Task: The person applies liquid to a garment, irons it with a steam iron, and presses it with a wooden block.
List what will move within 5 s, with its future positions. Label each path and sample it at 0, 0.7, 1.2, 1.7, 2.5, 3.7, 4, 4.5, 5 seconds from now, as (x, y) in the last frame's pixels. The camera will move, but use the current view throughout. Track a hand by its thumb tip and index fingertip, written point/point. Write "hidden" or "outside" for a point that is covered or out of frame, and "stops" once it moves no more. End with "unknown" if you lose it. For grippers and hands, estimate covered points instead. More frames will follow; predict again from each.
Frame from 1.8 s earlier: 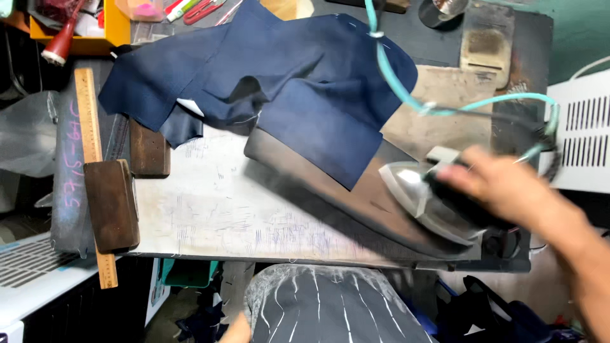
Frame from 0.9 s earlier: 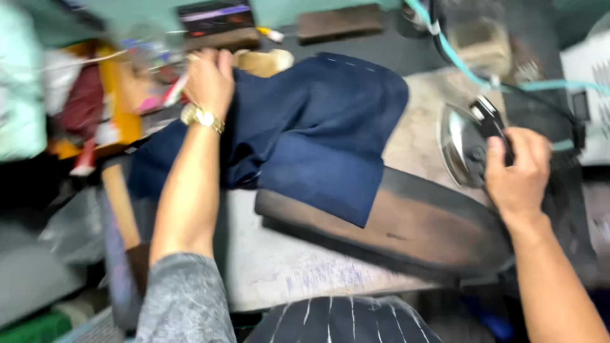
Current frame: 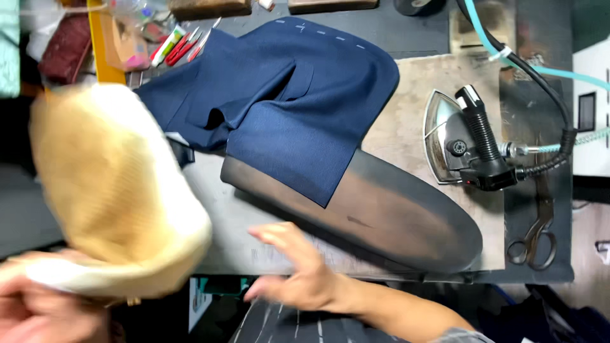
steam iron with black handle: (467, 143) (467, 143) (467, 143) (467, 143) (491, 147) (331, 203) (322, 198) (310, 191) (329, 203)
stained beige pressing cloth: (119, 195) (240, 289) (263, 276) (310, 258) (305, 190) (309, 186) stops
left hand: (62, 265)/(81, 272) (175, 290)/(191, 295) (196, 304)/(188, 258) (240, 268)/(234, 264) (220, 162)/(208, 143) (239, 139)/(236, 145) stops
right hand: (259, 293)/(261, 239) (292, 306)/(293, 258) (306, 286)/(286, 282) (387, 266)/(371, 254) (492, 124)/(499, 140) (305, 218)/(332, 209) (294, 213)/(323, 203) (278, 203)/(311, 197) (303, 225)/(332, 215)

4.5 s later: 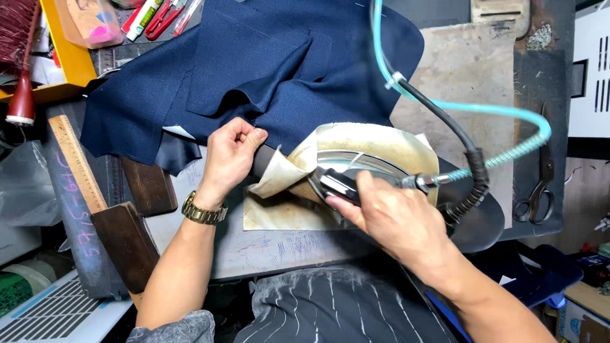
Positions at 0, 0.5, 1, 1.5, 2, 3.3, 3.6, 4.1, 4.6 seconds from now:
steam iron with black handle: (360, 186) (376, 194) (345, 173) (359, 182) (335, 166) (320, 168) (320, 165) (328, 174) (329, 174)
left hand: (263, 128)/(258, 137) (263, 126)/(257, 134) (263, 128)/(254, 137) (263, 126)/(252, 136) (261, 126)/(252, 133) (279, 95)/(295, 86) (250, 68)/(253, 73) (251, 98)/(251, 143) (253, 106)/(242, 105)
right hand: (338, 205)/(368, 193) (362, 223)/(386, 208) (320, 207)/(362, 191) (336, 215)/(377, 202) (299, 201)/(342, 185) (296, 204)/(339, 192) (296, 204)/(339, 192) (307, 210)/(349, 199) (306, 211)/(347, 200)

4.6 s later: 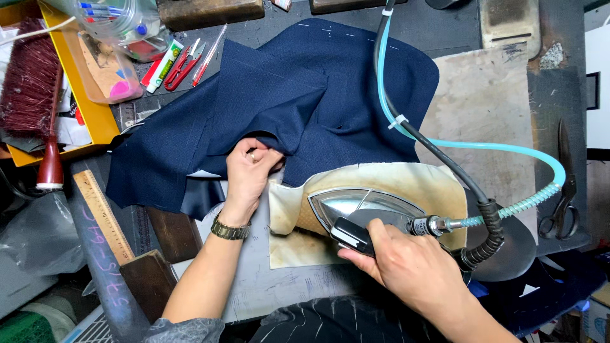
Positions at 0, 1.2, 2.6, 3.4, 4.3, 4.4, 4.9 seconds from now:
steam iron with black handle: (364, 219) (356, 209) (312, 254) (344, 276) (390, 250) (389, 249) (440, 244)
dark wooden block: (175, 234) (175, 234) (174, 225) (199, 248) (183, 279) (181, 260) (307, 198)
left hand: (278, 150)/(267, 150) (287, 173)/(282, 181) (197, 227)/(159, 225) (221, 255)/(194, 257) (213, 287)/(176, 288) (213, 275)/(173, 271) (296, 230)/(304, 199)
right hand: (344, 258)/(385, 245) (345, 249)/(385, 242) (317, 214)/(357, 204) (338, 228)/(369, 215) (358, 235)/(395, 213) (345, 231)/(380, 201) (385, 261)/(430, 246)

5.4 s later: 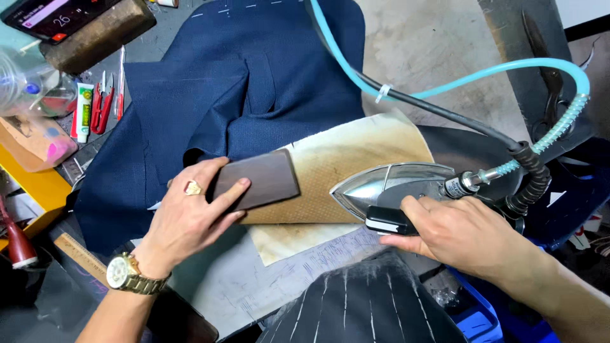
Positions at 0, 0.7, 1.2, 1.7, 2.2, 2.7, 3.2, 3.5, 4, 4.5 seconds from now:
steam iron with black handle: (396, 195) (510, 194) (525, 17) outside outside stops
stained beige pressing cloth: (329, 181) (329, 181) (329, 181) (329, 181) (329, 181) (329, 181) (329, 181) (321, 234) (322, 250) (322, 250)
dark wooden block: (253, 183) (325, 191) (328, 199) (321, 202) (312, 212) (317, 191) (285, 197) (189, 244) (208, 282) (212, 284)
left hand: (244, 209)/(248, 180) (320, 215)/(328, 187) (335, 199)/(326, 184) (330, 202)/(322, 186) (321, 206)/(312, 189) (304, 202)/(321, 169) (289, 213)/(297, 181) (225, 248)/(181, 243) (229, 274)/(210, 271) (275, 258)/(259, 249)
right hand: (382, 247)/(429, 224) (499, 203)/(530, 184) outside outside (354, 164)/(348, 143) (352, 220)/(365, 156) (400, 183)/(414, 158) (389, 263)/(381, 257) (439, 191)/(431, 188) (383, 207)/(375, 200)

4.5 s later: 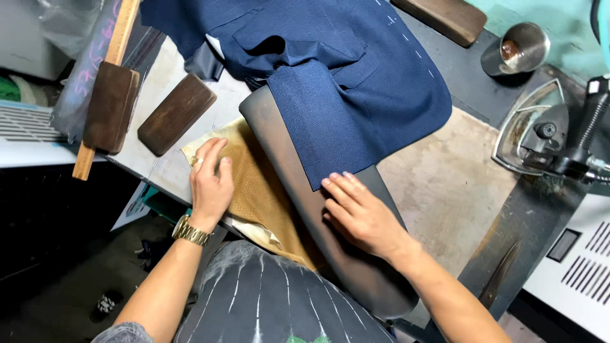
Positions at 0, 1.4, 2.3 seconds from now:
left hand: (225, 158)/(226, 140) (269, 83)/(267, 89) (216, 133)/(204, 117)
right hand: (323, 210)/(325, 200) (314, 219)/(317, 210) (290, 268)/(285, 257)

